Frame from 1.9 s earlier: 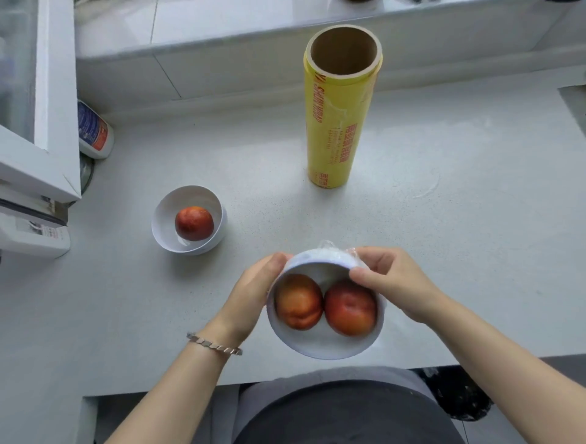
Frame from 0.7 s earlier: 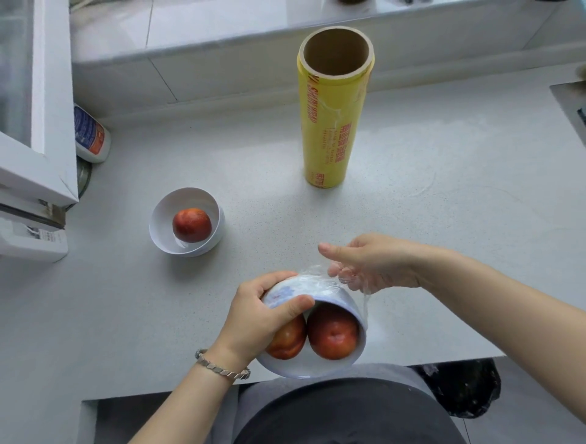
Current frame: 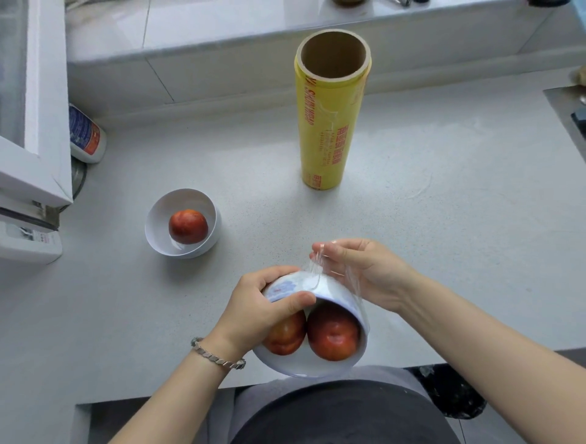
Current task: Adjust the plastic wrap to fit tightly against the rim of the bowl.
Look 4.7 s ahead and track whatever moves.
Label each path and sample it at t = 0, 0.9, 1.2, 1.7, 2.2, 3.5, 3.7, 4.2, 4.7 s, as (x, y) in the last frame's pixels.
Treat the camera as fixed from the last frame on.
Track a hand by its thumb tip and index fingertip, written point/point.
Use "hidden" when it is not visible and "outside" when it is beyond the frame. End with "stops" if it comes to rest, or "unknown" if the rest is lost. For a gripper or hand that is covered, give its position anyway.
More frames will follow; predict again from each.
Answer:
blue-rimmed bowl with two red fruits, covered in plastic wrap: (311, 325) (312, 322) (308, 316) (310, 315) (318, 315) (306, 330) (305, 329) (307, 326) (292, 319)
left hand: (314, 300)/(309, 274) (310, 310)/(306, 275) (305, 301)/(297, 267) (295, 283)/(294, 263) (318, 280)/(318, 261) (299, 296)/(299, 277) (297, 295)/(297, 276) (295, 307)/(295, 271) (273, 305)/(282, 260)
right hand: (323, 248)/(317, 254) (317, 271)/(336, 260) (317, 305)/(306, 274) (321, 311)/(303, 275) (308, 280)/(311, 250) (351, 252)/(350, 258) (355, 256)/(339, 255) (312, 263)/(317, 272) (347, 247)/(345, 250)

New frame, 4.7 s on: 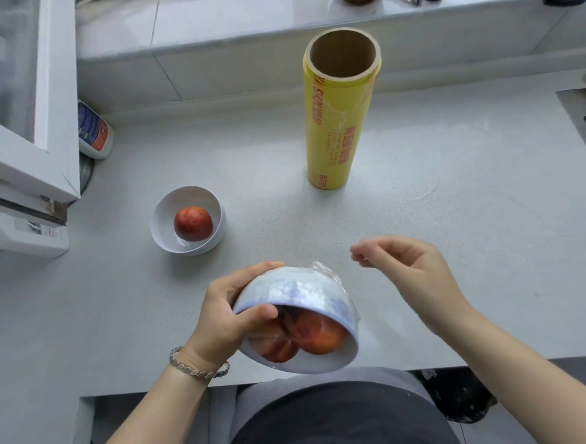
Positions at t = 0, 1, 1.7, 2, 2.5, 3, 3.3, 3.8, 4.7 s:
blue-rimmed bowl with two red fruits, covered in plastic wrap: (297, 320) (321, 299) (316, 313) (312, 319) (319, 332) (322, 329) (309, 328) (305, 317) (387, 216)
left hand: (278, 306)/(287, 260) (293, 258)/(303, 240) (307, 280)/(305, 267) (306, 293)/(303, 272) (319, 313)/(316, 285) (314, 303)/(318, 278) (297, 293)/(298, 274) (279, 278)/(294, 276) (314, 249)/(318, 255)
right hand: (352, 249)/(350, 251) (336, 274)/(316, 251) (328, 268)/(328, 268) (328, 257)/(336, 275) (321, 278)/(336, 289) (309, 264)/(320, 265) (315, 287)/(287, 276) (342, 252)/(303, 257) (426, 211)/(404, 221)

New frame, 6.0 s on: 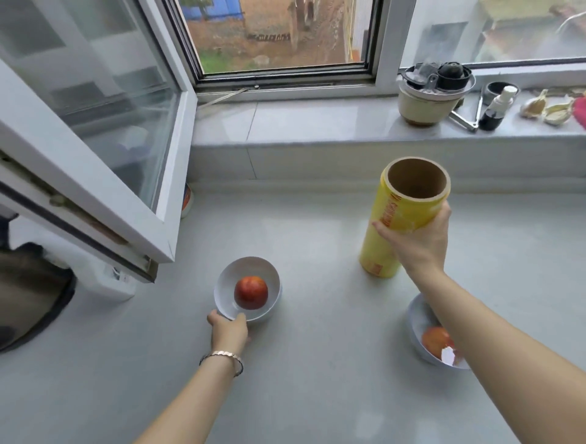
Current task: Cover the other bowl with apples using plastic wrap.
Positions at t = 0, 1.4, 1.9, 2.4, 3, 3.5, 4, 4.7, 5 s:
white bowl with one red fruit: (248, 289) (302, 338) (302, 338) (302, 338) hidden hidden hidden hidden hidden
yellow roll of plastic wrap: (401, 218) (357, 377) (342, 382) (338, 384) (333, 362) (329, 365) (339, 348) (338, 353) (331, 350)
left hand: (242, 317)/(228, 313) (375, 378)/(349, 315) (372, 381)/(336, 322) (374, 363)/(332, 321) (353, 333)/(323, 319) (351, 336)/(315, 320) (347, 343)/(335, 316) (350, 331)/(318, 303) (347, 320)/(312, 304)
right hand: (372, 221)/(427, 195) (374, 317)/(392, 273) (404, 292)/(398, 304) (367, 309)/(378, 330) (350, 364)/(371, 389) (341, 350)/(349, 341) (381, 323)/(383, 339) (376, 356)/(381, 384) (359, 382)/(376, 400)

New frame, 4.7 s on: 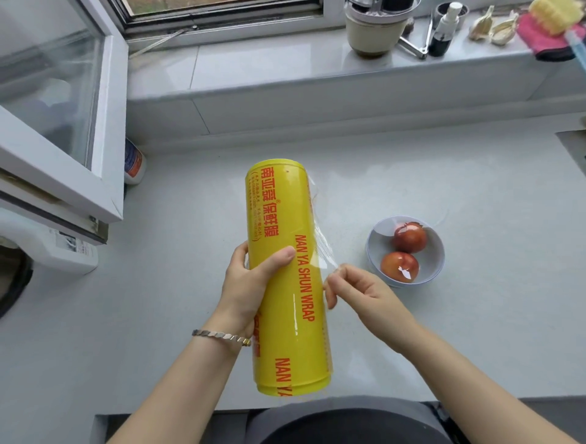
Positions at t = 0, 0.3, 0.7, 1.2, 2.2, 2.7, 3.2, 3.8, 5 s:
yellow roll of plastic wrap: (287, 276) (282, 276) (280, 268) (279, 271) (294, 285) (284, 288) (290, 287) (286, 282) (263, 255)
left hand: (296, 254)/(272, 240) (295, 247)/(268, 242) (285, 239)/(261, 236) (299, 249)/(250, 226) (295, 276)/(281, 248) (292, 269)/(271, 240) (302, 269)/(278, 240) (304, 261)/(277, 243) (294, 245)/(264, 211)
right hand: (323, 275)/(330, 299) (310, 300)/(326, 313) (320, 282)/(329, 300) (309, 270)/(310, 282) (318, 261)/(310, 287) (355, 267)/(349, 277) (348, 263)/(350, 279) (361, 243)/(360, 261) (296, 238)/(292, 254)

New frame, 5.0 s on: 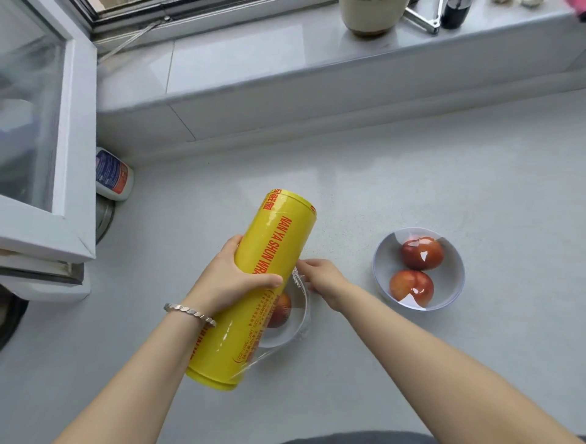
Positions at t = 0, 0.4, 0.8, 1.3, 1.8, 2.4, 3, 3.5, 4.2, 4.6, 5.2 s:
white bowl with one red fruit: (281, 314) (281, 314) (281, 314) (281, 314) (281, 314) (281, 314) (264, 314) (291, 315) (308, 319) (319, 321) (308, 322)
yellow roll of plastic wrap: (254, 288) (258, 291) (262, 292) (259, 291) (252, 299) (236, 305) (229, 309) (251, 321) (253, 329) (273, 328) (246, 346)
left hand: (286, 278)/(254, 234) (286, 282)/(259, 235) (292, 285)/(265, 236) (293, 278)/(257, 237) (286, 283)/(229, 244) (269, 284)/(207, 251) (263, 292)/(196, 258) (261, 297)/(247, 287) (270, 303)/(221, 278) (291, 306)/(253, 277) (266, 335)/(233, 297)
right hand: (293, 258)/(291, 274) (312, 264)/(310, 266) (303, 254)/(311, 261) (332, 258)/(316, 265) (301, 269)/(303, 279) (299, 283)/(301, 285) (293, 293)/(290, 307) (316, 290)/(314, 308) (344, 295)/(340, 309) (344, 294)/(345, 314) (341, 291)/(343, 306)

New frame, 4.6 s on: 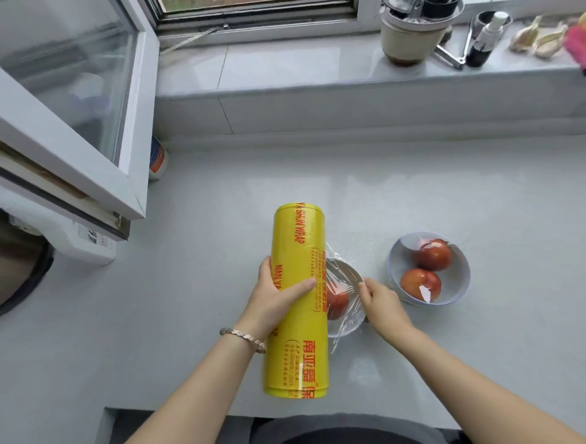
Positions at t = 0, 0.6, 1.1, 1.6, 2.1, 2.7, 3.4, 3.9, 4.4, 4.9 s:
white bowl with one red fruit: (340, 298) (328, 300) (335, 297) (317, 306) stops
yellow roll of plastic wrap: (298, 300) (271, 313) (247, 311) (234, 319) (240, 320) (240, 318) (228, 318) (229, 322) (244, 319) (244, 320)
left hand: (319, 279)/(281, 255) (295, 301)/(260, 271) (269, 293)/(223, 274) (259, 299)/(234, 253) (261, 258)/(264, 255) (265, 252)/(267, 263) (251, 243)/(255, 241) (255, 258)/(214, 244) (255, 255)/(226, 248) (252, 254)/(226, 249)
right hand: (360, 282)/(361, 298) (358, 279)/(358, 293) (372, 281)/(373, 297) (307, 256)/(308, 239) (268, 246)/(270, 256) (279, 249)/(277, 253) (277, 237)/(269, 249) (254, 270)/(265, 273) (259, 265)/(266, 271) (277, 269)/(261, 280)

